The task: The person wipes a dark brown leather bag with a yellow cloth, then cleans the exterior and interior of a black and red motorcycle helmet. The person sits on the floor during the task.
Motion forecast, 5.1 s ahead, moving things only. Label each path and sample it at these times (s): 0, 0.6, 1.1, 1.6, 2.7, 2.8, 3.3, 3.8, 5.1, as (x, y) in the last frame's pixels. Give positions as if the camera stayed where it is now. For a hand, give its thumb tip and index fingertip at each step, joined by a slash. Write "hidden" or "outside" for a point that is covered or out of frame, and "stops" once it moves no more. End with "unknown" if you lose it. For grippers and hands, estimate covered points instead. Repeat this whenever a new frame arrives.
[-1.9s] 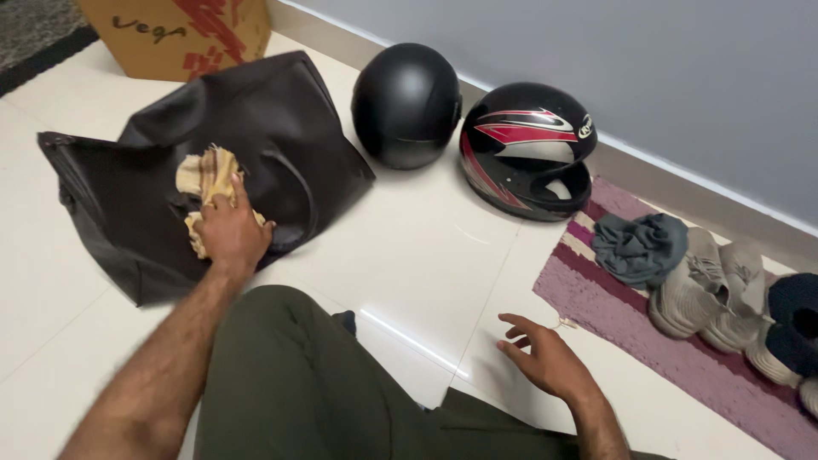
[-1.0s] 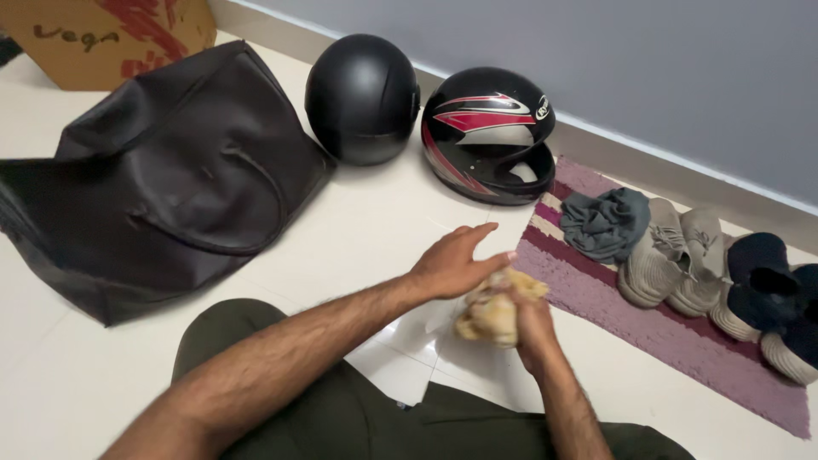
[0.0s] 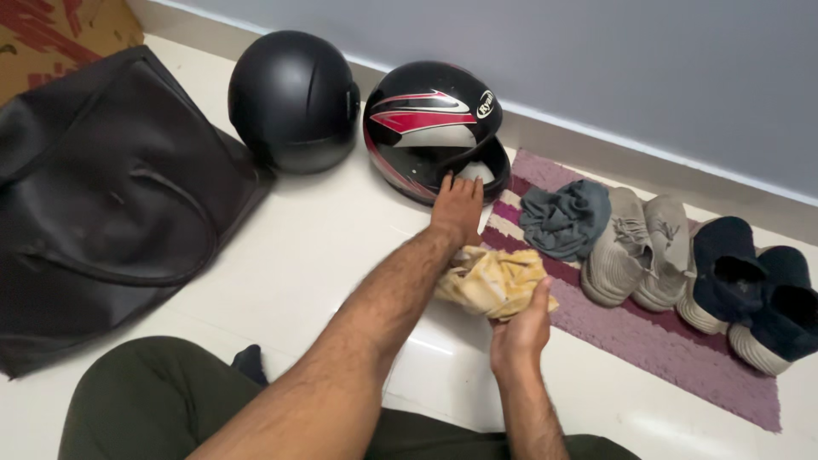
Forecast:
yellow checked cloth: (496, 282) (543, 297) (526, 302) (414, 339) (400, 328) (408, 311) (442, 315) (453, 281) (452, 339)
black and red motorcycle helmet: (436, 132) (435, 228) (410, 272) (410, 316) (410, 332) (400, 339) (389, 343) (403, 314) (392, 313)
left hand: (479, 237)/(477, 180) (368, 326)/(405, 285) (398, 211)/(385, 170) (386, 269)/(401, 228) (401, 249)/(405, 226) (401, 254)/(399, 227) (399, 265)/(417, 234) (405, 247)/(386, 204) (402, 259)/(397, 223)
right hand: (550, 282)/(522, 265) (611, 294)/(586, 272) (587, 300)/(561, 275) (309, 411)/(325, 363) (343, 400)/(333, 346) (375, 361)/(375, 311) (401, 347)/(451, 316) (430, 308)/(454, 281) (401, 354)/(430, 331)

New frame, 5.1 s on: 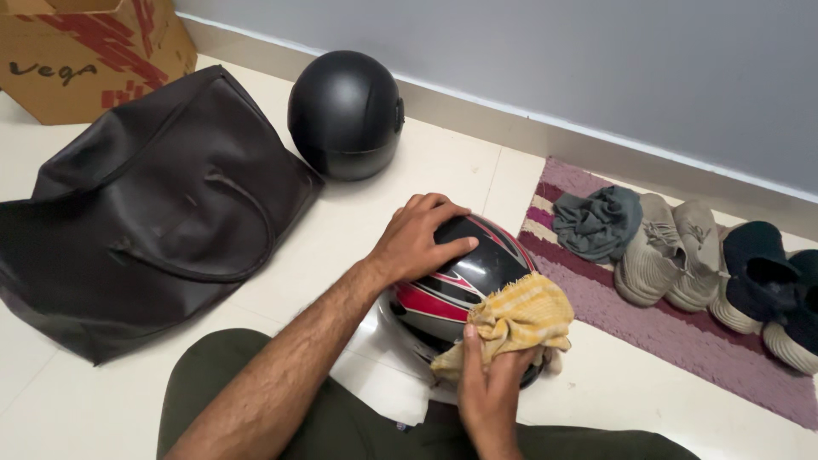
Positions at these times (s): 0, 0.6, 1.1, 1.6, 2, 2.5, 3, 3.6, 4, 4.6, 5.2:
yellow checked cloth: (518, 319) (542, 318) (494, 300) (531, 285) (514, 303) (525, 286) (522, 282) (539, 279) (535, 256) (484, 334) (494, 335)
black and red motorcycle helmet: (463, 296) (467, 301) (468, 298) (471, 291) (477, 290) (469, 281) (462, 275) (463, 275) (461, 268) (471, 270) (473, 267)
left hand: (470, 247)/(461, 217) (470, 253)/(462, 219) (467, 245)/(465, 213) (478, 244)/(463, 213) (478, 245)/(459, 212) (474, 233)/(459, 205) (475, 229)/(453, 200) (480, 240)/(459, 202) (477, 233)/(452, 197) (476, 238)/(457, 200) (477, 231)/(453, 195)
right hand: (472, 333)/(496, 314) (545, 257)/(515, 259) (404, 353)/(440, 325) (543, 257)/(538, 242) (498, 322)/(552, 303) (533, 221)/(532, 237) (523, 292)/(549, 278) (536, 222)/(522, 230) (550, 218)/(534, 219) (441, 355)/(473, 333) (428, 356)/(468, 335)

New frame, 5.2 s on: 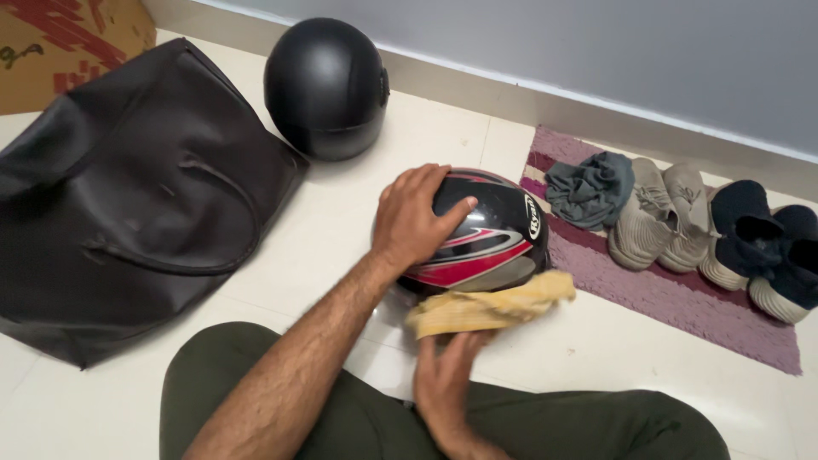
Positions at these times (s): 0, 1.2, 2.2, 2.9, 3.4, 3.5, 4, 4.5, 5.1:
yellow checked cloth: (492, 307) (499, 326) (491, 259) (466, 230) (450, 259) (447, 260) (476, 289) (491, 244) (499, 249)
black and red motorcycle helmet: (469, 239) (460, 246) (452, 236) stops
left hand: (471, 203)/(443, 168) (456, 205)/(436, 168) (467, 194)/(478, 213) (450, 182)/(442, 128) (397, 204)/(425, 103) (389, 202)/(425, 95) (333, 165)/(359, 80) (347, 143)/(341, 81) (403, 164)/(368, 54)
right hand: (427, 332)/(466, 308) (443, 334)/(466, 328) (532, 289)/(535, 222) (510, 264)/(517, 250) (475, 353)/(462, 338) (444, 378)/(428, 354) (562, 348)/(555, 260) (683, 242)/(630, 228) (680, 240)/(688, 224)

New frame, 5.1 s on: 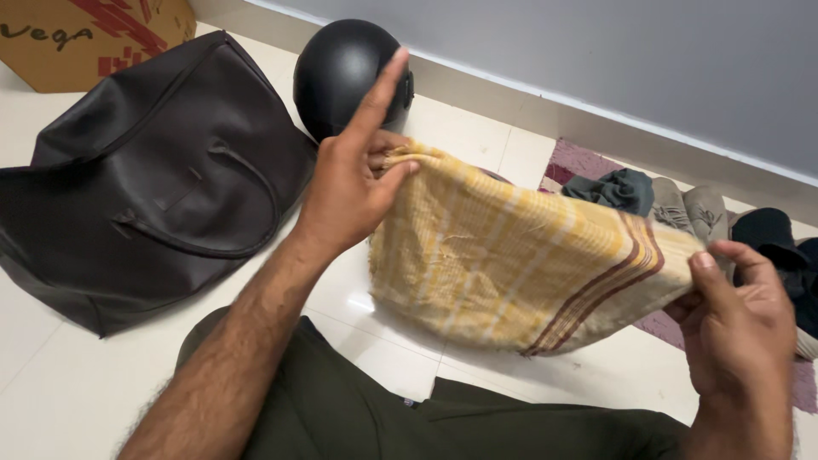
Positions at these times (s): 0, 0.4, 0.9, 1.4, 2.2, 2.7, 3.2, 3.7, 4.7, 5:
yellow checked cloth: (511, 256) (522, 254) (528, 269) (519, 304) (487, 303) (452, 311) (471, 271) (502, 313) (531, 257) (527, 291)
left hand: (421, 162)/(394, 50) (413, 166)/(393, 57) (415, 199)/(434, 107) (480, 215)/(479, 187) (505, 277)/(535, 200) (480, 258)/(510, 185) (458, 187)/(466, 132) (454, 182)/(437, 169) (492, 237)/(475, 135) (455, 231)/(493, 146)
right hand: (702, 262)/(712, 247) (697, 268)/(715, 234) (760, 286)/(761, 272) (655, 257)/(665, 257) (527, 312)/(534, 255) (512, 314)/(515, 296) (492, 322)/(482, 290) (550, 274)/(534, 245) (582, 277)/(600, 221) (581, 264)/(588, 249)

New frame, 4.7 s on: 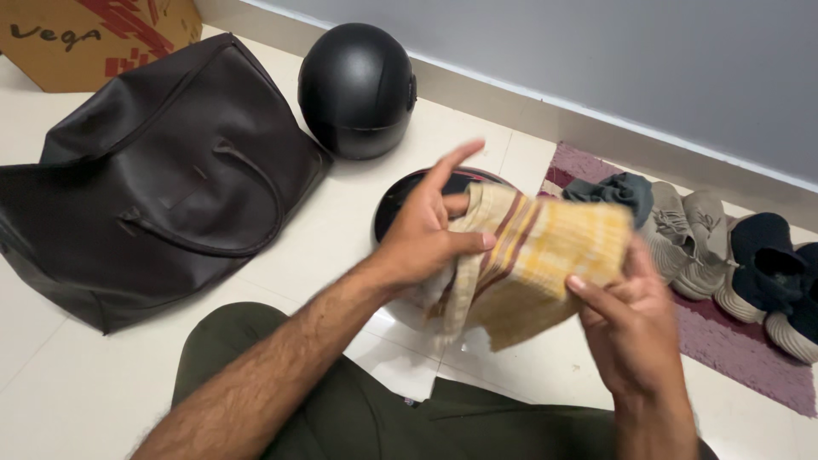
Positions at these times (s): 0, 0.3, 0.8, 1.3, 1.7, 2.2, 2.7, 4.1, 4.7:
yellow checked cloth: (530, 262) (526, 294) (512, 288) (478, 245) (477, 247) (530, 275) (518, 254) (481, 283) (468, 283)
black and red motorcycle helmet: (450, 234) (450, 234) (450, 234) (450, 234) (458, 241) (467, 267) (466, 275) (465, 257) (458, 252)
left hand: (493, 241)/(478, 142) (457, 234)/(496, 153) (452, 238)/(472, 243) (417, 183)/(434, 181) (429, 192)/(436, 170) (461, 215)/(461, 190) (459, 210)/(467, 197) (477, 232)/(458, 190) (480, 231)/(459, 183)
right hand: (580, 282)/(598, 227) (579, 269)/(586, 255) (592, 277)/(597, 276) (493, 255)/(510, 219) (423, 278)/(453, 240) (500, 270)/(535, 240) (464, 242)/(496, 210) (513, 262)/(506, 251) (476, 284)/(512, 271)

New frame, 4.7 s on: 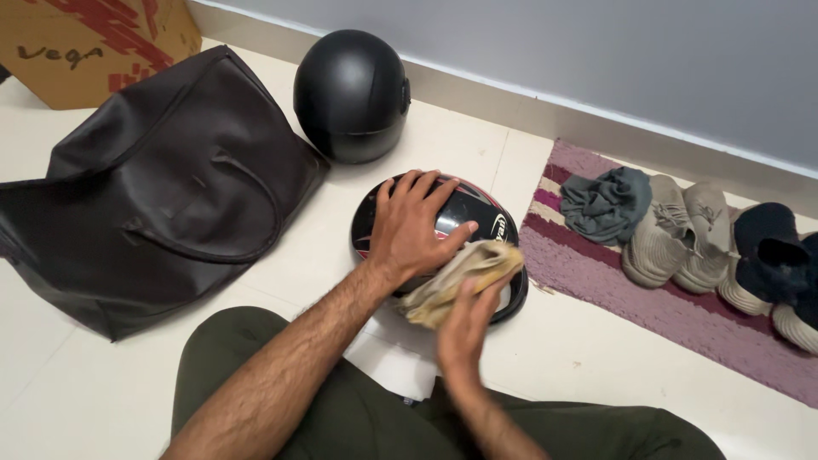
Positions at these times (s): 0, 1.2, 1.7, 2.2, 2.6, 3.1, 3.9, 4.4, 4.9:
yellow checked cloth: (463, 281) (463, 289) (502, 275) (472, 292) (499, 276) (459, 292) (456, 292) (468, 291) (482, 280)
black and red motorcycle helmet: (438, 249) (440, 254) (437, 259) (439, 256) (439, 255) (429, 257) (428, 258) (422, 260) (420, 262)
left hand: (470, 228)/(448, 182) (477, 238)/(465, 187) (478, 247)/(464, 193) (472, 246)/(460, 194) (471, 247)/(463, 197) (468, 237)/(452, 192) stops
right hand: (469, 281)/(507, 267) (467, 290)/(514, 275) (533, 242)/(514, 232) (492, 283)/(511, 267) (530, 250)/(508, 241) (487, 275)/(505, 255) (476, 276)/(505, 256) (490, 272)/(497, 260) (507, 246)/(488, 238)

